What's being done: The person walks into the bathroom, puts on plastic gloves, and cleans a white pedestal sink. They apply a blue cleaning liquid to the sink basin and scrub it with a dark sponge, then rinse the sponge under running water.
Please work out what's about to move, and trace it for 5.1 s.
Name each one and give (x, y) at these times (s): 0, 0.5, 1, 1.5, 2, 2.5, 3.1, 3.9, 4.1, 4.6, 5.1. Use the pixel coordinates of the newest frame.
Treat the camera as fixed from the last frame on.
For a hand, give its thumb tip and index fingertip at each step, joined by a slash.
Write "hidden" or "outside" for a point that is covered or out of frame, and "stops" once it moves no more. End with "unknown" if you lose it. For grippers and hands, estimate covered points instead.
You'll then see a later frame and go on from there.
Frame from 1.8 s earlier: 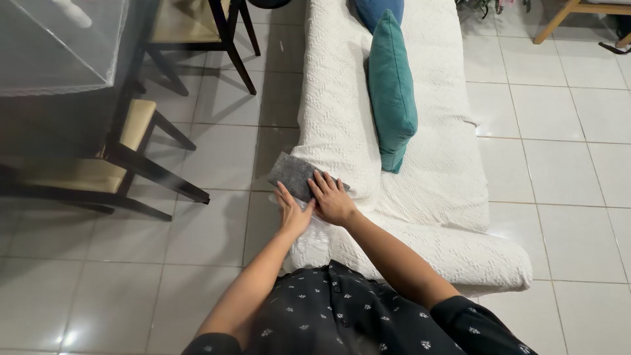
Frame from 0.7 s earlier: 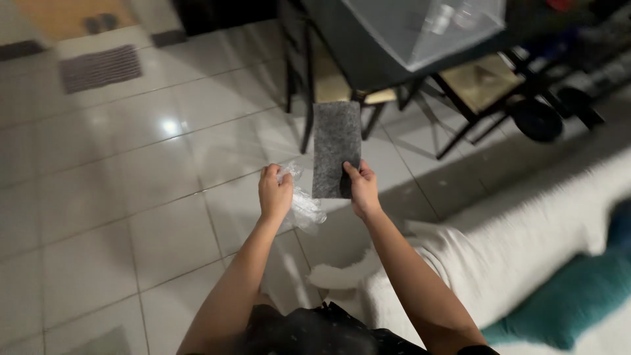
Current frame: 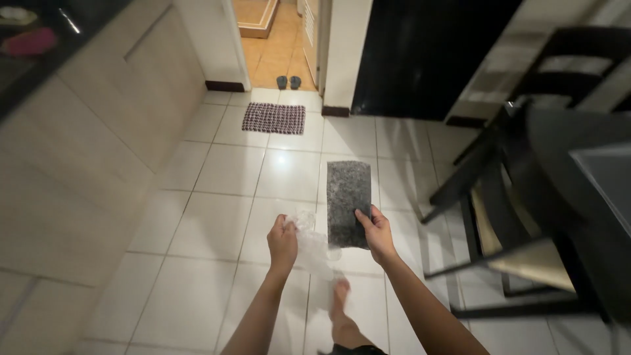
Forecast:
dark gray scouring pad: (349, 204) (295, 150) (296, 103) (258, 57) (288, 31) (269, 22) (266, 10) (298, 18) (294, 2) outside outside
clear plastic gloves: (311, 245) (268, 191) (275, 129) (256, 81) (281, 52) (258, 39) (256, 32) (264, 39) (261, 18) outside outside
left hand: (290, 223)/(293, 219) (259, 168)/(253, 176) (268, 106)/(263, 107) (254, 59)/(246, 57) (282, 32)/(274, 30) (262, 25)/(259, 24) (249, 24)/(245, 23) (262, 32)/(265, 34) (258, 9)/(260, 13) outside outside
right hand: (358, 212)/(355, 205) (303, 152)/(302, 148) (301, 102)/(301, 101) (289, 60)/(287, 60) (295, 26)/(292, 19) (274, 24)/(272, 21) (268, 6)/(265, 5) (301, 14)/(300, 15) outside/(296, 0) outside outside

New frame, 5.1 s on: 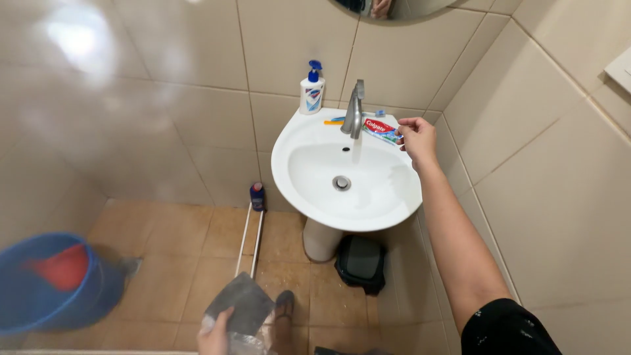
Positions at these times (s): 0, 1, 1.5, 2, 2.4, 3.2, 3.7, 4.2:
dark gray scouring pad: (242, 305) (302, 177) (288, 172) (295, 165) (291, 167) (316, 132) (329, 134) (332, 137)
clear plastic gloves: (246, 342) (294, 211) (290, 207) (294, 199) (292, 200) (291, 109) (305, 116) (307, 119)
Colgate toothpaste tube: (382, 130) (382, 130) (382, 130) (382, 130) (374, 125) (350, 165) (355, 161) (353, 161)
left hand: (230, 310)/(227, 304) (292, 173)/(293, 171) (278, 171)/(276, 168) (285, 164)/(285, 161) (283, 166)/(281, 164) (326, 119)/(323, 115) (334, 116)/(333, 114) (334, 120)/(336, 117)
right hand: (402, 127)/(400, 123) (349, 94)/(348, 93) (371, 89)/(371, 83) (343, 145)/(341, 152) (376, 132)/(379, 117) (345, 155)/(345, 153) (351, 150)/(350, 150) (350, 148)/(349, 149)

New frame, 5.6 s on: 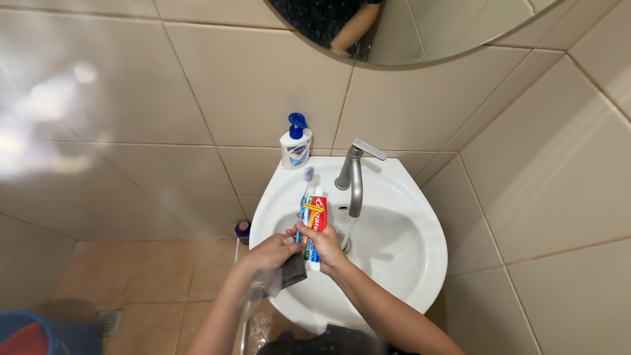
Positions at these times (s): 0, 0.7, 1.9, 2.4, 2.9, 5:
dark gray scouring pad: (290, 271) (288, 171) (323, 299) outside outside hidden
clear plastic gloves: (261, 288) (276, 193) (326, 342) outside outside hidden
Colgate toothpaste tube: (315, 225) (328, 240) (377, 163) (236, 241) (129, 260) hidden
blue toothbrush: (304, 205) (309, 230) (354, 152) (212, 243) (100, 269) hidden
yellow disposable razor: (310, 217) (328, 247) (378, 173) (243, 246) (134, 267) hidden
white soap bottle with blue pump: (296, 145) (286, 145) (299, 261) (179, 343) outside hidden
chrome faucet lever: (369, 149) (369, 149) (383, 152) (375, 177) hidden hidden
left hand: (301, 247)/(296, 253) (293, 150)/(276, 138) (315, 267)/(284, 263) (189, 349)/(154, 348) outside unknown
right hand: (299, 224)/(296, 217) (336, 248)/(331, 232) (397, 175)/(387, 157) (258, 249)/(249, 236) (121, 277)/(123, 275) unknown

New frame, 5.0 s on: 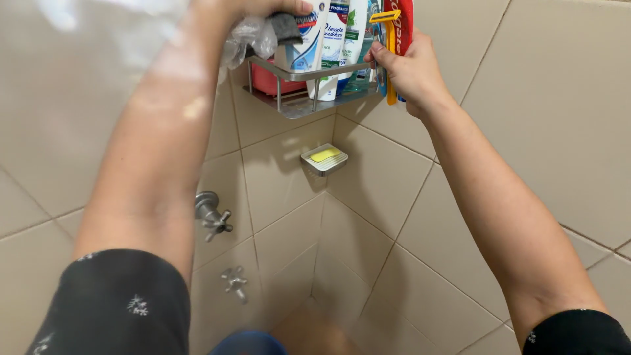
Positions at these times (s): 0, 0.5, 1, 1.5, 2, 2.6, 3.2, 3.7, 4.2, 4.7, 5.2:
dark gray scouring pad: (284, 28) (301, 34) (272, 40) (270, 37) (280, 69) (311, 78) (319, 99) (296, 133) (335, 229) outside outside
clear plastic gloves: (248, 41) (268, 76) (244, 65) (242, 89) (269, 110) (296, 112) (308, 134) (282, 164) (311, 284) outside outside
Colgate toothpaste tube: (402, 35) (392, 47) (341, 43) (289, 32) (258, 25) (299, 36) (313, 58) (308, 67) (294, 81) hidden hidden
blue toothbrush: (379, 44) (365, 52) (320, 51) (267, 41) (234, 36) (279, 45) (290, 51) (287, 59) hidden hidden hidden
yellow disposable razor: (390, 49) (376, 52) (330, 53) (293, 18) (269, 39) (306, 50) (309, 69) (311, 89) (302, 92) hidden hidden
white soap bottle with blue pump: (304, 37) (318, 80) (318, 80) (318, 80) (318, 80) (318, 80) (318, 80) (318, 80) (318, 80) hidden hidden
left hand: (309, 7)/(293, 5) (316, 32)/(298, 12) (295, 10)/(291, 12) outside/(259, 5) (280, 40)/(260, 30) (307, 50)/(293, 52) (319, 69)/(305, 65) (295, 97)/(286, 96) (330, 200)/(318, 189) (475, 302)/(488, 323) outside
right hand: (375, 45)/(376, 36) (359, 51)/(357, 44) (302, 24)/(304, 35) (300, 31)/(300, 35) (287, 49)/(270, 24) (332, 64)/(324, 46) (342, 75)/(326, 44) (331, 78)/(322, 55) (344, 177)/(348, 144) outside outside

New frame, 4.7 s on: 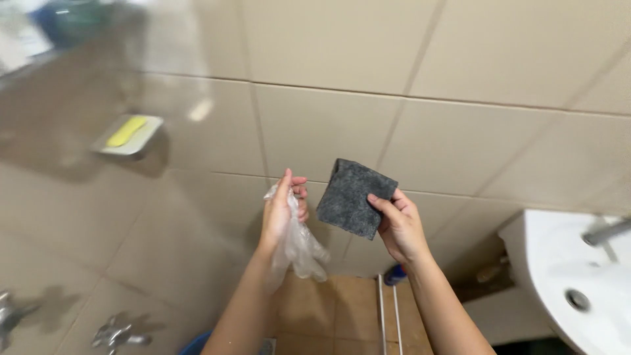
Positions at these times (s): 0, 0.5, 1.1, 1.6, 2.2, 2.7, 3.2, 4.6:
dark gray scouring pad: (356, 198) outside (590, 254) (579, 236) (621, 235) stops
clear plastic gloves: (296, 247) (339, 277) (395, 290) (485, 227) outside outside outside outside
left hand: (286, 174)/(302, 183) (361, 268)/(359, 262) (412, 250)/(418, 248) (498, 174)/(515, 177) outside outside outside outside
right hand: (372, 200)/(368, 188) outside (604, 272)/(605, 279) (591, 243)/(587, 256) outside outside outside outside

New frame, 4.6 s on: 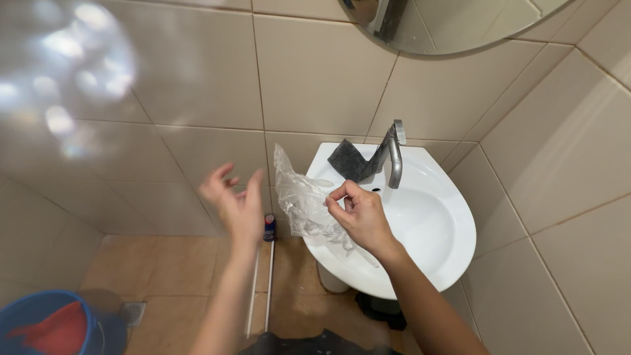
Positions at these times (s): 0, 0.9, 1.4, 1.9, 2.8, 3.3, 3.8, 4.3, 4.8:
clear plastic gloves: (306, 202) (341, 195) (343, 173) (345, 194) (338, 190) (314, 202) (309, 197) (311, 187) (319, 189)
left hand: (269, 176)/(247, 167) (291, 169)/(317, 172) (326, 178)/(332, 164) (319, 167)/(351, 177) (322, 187)/(333, 167) (284, 167)/(330, 167) (274, 159)/(327, 152) (270, 152)/(326, 142) (283, 156)/(344, 159)
right hand: (328, 202)/(335, 204) (311, 226)/(314, 217) (321, 211)/(329, 208) (308, 231)/(316, 228) (306, 240)/(314, 235) (322, 230)/(331, 223) (331, 223)/(328, 232) (317, 228)/(315, 235) (346, 180)/(357, 166)

